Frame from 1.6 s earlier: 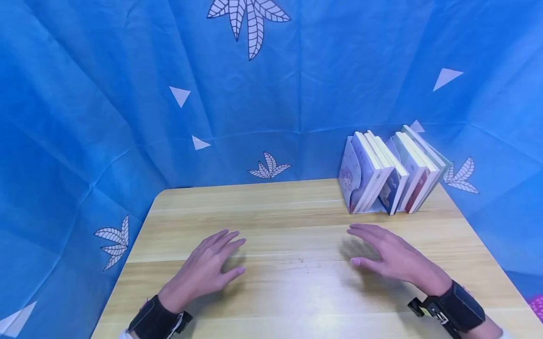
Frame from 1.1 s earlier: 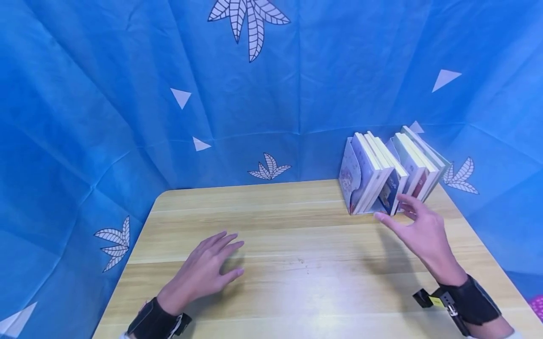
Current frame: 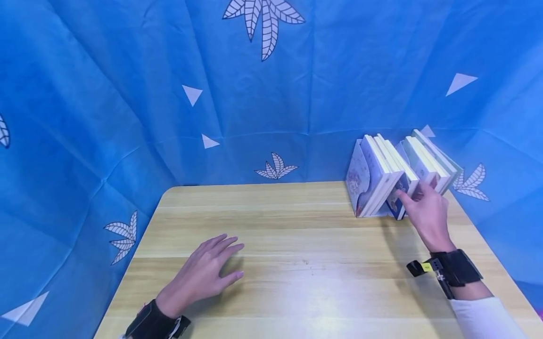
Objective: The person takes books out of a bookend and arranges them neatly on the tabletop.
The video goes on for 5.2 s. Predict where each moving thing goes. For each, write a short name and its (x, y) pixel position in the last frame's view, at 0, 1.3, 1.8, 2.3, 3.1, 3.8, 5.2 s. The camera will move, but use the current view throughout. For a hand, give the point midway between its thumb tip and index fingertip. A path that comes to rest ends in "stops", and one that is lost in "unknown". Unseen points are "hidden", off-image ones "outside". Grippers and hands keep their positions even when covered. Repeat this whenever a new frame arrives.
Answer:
blue Diary of a Wimpy Kid book: (402, 184) (440, 198) (417, 212) (362, 235) (324, 260) (324, 244) (332, 203)
left hand: (236, 259) (241, 259) (249, 255) (261, 254) (293, 267) (297, 247) (310, 199)
right hand: (401, 195) (465, 208) (441, 213) (384, 232) (346, 255) (358, 234) (426, 185)

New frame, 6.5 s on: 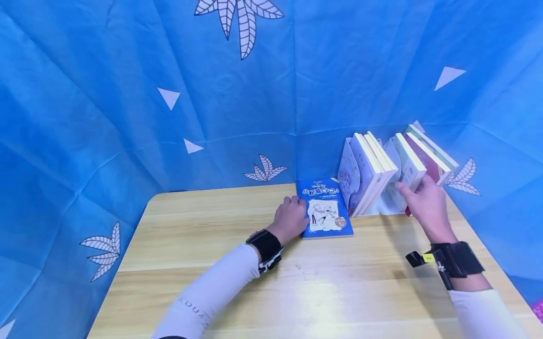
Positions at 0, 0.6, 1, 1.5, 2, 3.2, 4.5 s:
pale green book with sky picture: (409, 169) (407, 171) (409, 181) (430, 186) (419, 207) (325, 257) (282, 209)
left hand: (300, 211) (299, 249) (285, 258) (282, 252) (277, 243) (296, 252) (261, 197)
right hand: (399, 180) (409, 188) (418, 194) (450, 195) (440, 208) (342, 240) (348, 239)

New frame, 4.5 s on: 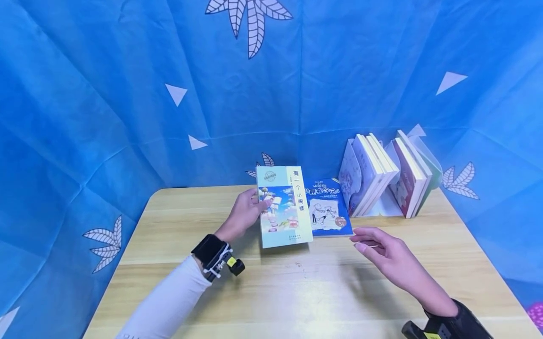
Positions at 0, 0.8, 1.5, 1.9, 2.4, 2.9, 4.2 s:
left hand: (263, 195) (261, 195) (258, 205) (260, 207) (271, 206) (280, 223) (253, 239)
right hand: (349, 237) (364, 236) (398, 206) (411, 193) (422, 189) (431, 183) (423, 186)

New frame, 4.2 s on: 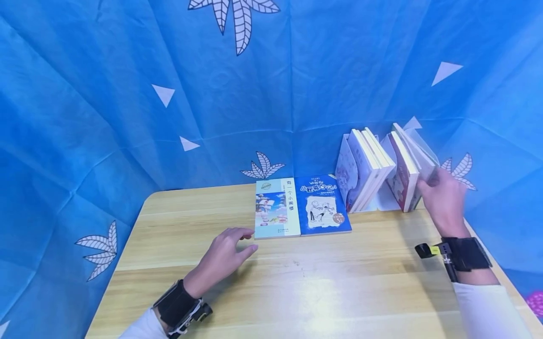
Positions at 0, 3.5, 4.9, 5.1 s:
green book with cartoon children: (423, 164) (288, 271) (225, 215) (226, 214)
left hand: (249, 240) (264, 250) (201, 209) (203, 210)
right hand: (420, 180) (321, 233) (424, 187) (414, 182)

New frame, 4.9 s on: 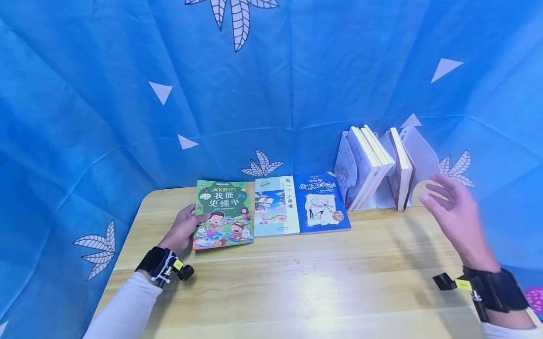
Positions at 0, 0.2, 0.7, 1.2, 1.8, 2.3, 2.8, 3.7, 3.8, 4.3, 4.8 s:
red Diary of a Wimpy Kid book: (401, 169) (401, 169) (402, 168) (402, 166) (407, 166) (414, 181) (444, 196) (333, 263) (325, 267) (304, 273) (261, 245)
left hand: (200, 208) (202, 208) (205, 208) (204, 217) (205, 218) (217, 215) (229, 212) (280, 268) (281, 274) (271, 272) (232, 237)
right hand: (423, 185) (413, 179) (395, 178) (393, 182) (400, 182) (415, 190) (446, 207) (337, 269) (328, 272) (306, 268) (315, 260)

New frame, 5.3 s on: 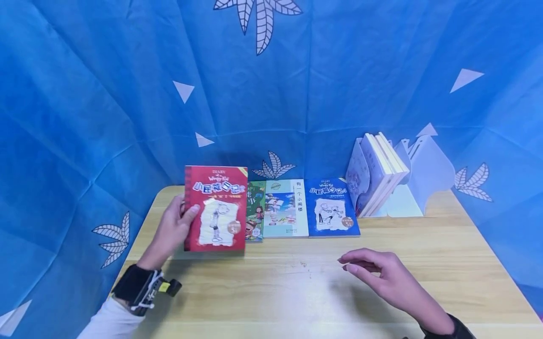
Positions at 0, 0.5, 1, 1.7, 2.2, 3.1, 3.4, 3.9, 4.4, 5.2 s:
red Diary of a Wimpy Kid book: (216, 209) (185, 201) (188, 207) stops
lavender book with red deer: (374, 174) (374, 174) (374, 174) (374, 174) (374, 174) (367, 172) (367, 171) (366, 170) (369, 172) (390, 190)
left hand: (188, 198) (162, 190) (167, 193) (169, 203) (172, 210) (199, 211) (201, 213) (223, 232) (240, 243) (256, 234)
right hand: (339, 264) (338, 267) (342, 266) (386, 192) unknown

